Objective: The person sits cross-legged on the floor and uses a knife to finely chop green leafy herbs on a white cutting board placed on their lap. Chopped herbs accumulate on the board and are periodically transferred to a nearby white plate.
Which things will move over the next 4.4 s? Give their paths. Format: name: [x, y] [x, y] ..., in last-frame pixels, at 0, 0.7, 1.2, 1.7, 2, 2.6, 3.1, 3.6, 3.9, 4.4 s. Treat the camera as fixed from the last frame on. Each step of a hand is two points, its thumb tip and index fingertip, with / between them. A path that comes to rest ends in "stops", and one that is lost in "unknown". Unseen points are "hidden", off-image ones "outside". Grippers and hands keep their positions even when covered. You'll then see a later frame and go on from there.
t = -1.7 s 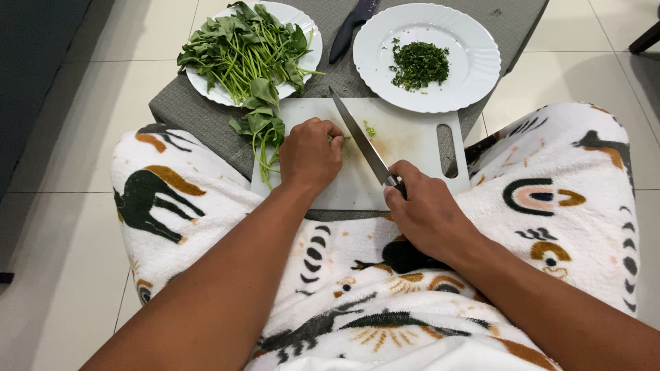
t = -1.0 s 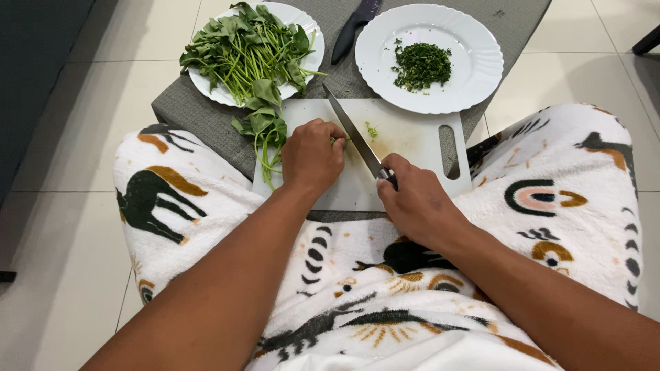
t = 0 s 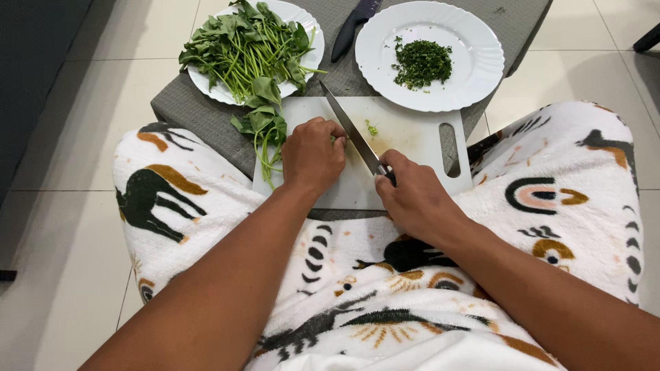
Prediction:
steel kitchen knife with black handle: [360, 142] [363, 148] [363, 146] [366, 145] [367, 146] [367, 145] [380, 148] [380, 148] [369, 151] [367, 151]
green herb stem: [334, 138] [334, 138] [332, 136] [334, 137] [333, 136] [325, 130] [319, 128] [331, 137] stops
left hand: [341, 139]/[343, 138] [342, 139]/[342, 137] [341, 133]/[340, 135] [345, 135]/[344, 137] [344, 132]/[343, 134] [336, 123]/[335, 124] [335, 120]/[329, 126] [344, 136]/[341, 138] stops
right hand: [379, 179]/[384, 173] [381, 185]/[385, 179] [382, 183]/[385, 176] [383, 183]/[383, 178] [382, 182]/[383, 180] [381, 182]/[382, 180] [393, 183]/[397, 181] [395, 183]/[398, 177] [386, 187]/[387, 182] [384, 185]/[385, 181]

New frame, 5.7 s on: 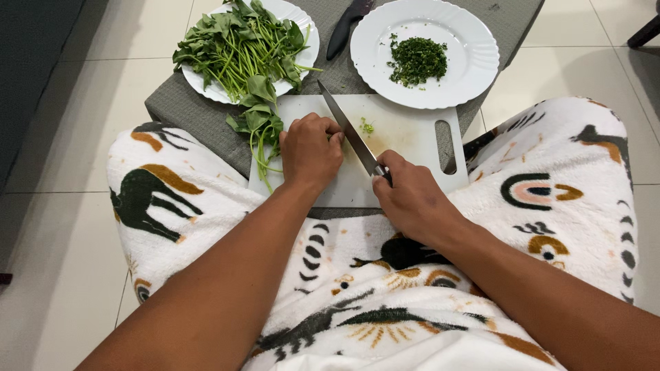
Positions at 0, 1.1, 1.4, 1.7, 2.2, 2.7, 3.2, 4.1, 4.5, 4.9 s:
left hand: [340, 135]/[340, 137] [329, 139]/[331, 134] [330, 137]/[329, 130] [327, 139]/[326, 136] [326, 142]/[322, 139] [324, 137]/[322, 136] [326, 136]/[324, 138] [328, 142]/[342, 136] stops

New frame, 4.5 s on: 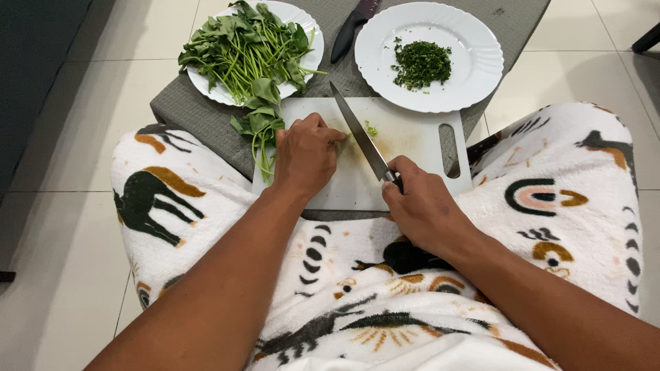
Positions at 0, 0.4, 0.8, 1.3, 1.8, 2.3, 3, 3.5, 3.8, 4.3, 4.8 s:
right hand: [387, 185]/[388, 181] [381, 187]/[387, 184] [381, 181]/[384, 175] [385, 187]/[387, 181] [386, 181]/[388, 174] [396, 184]/[397, 177] [397, 183]/[400, 172] [391, 186]/[393, 180] [390, 184]/[392, 176] stops

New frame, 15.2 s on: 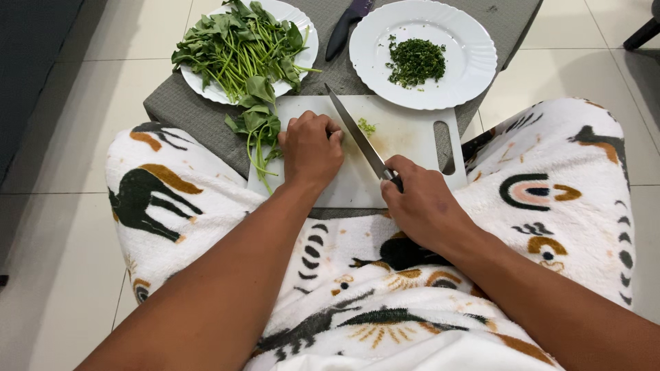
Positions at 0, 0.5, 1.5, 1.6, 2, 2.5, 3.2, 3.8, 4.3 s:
left hand: [339, 135]/[335, 134] [325, 109]/[320, 113] [340, 134]/[342, 132] [339, 135]/[342, 133] [337, 135]/[337, 131] [336, 135]/[337, 131] [335, 134]/[334, 134] [335, 134]/[337, 132] [340, 131]/[340, 132]

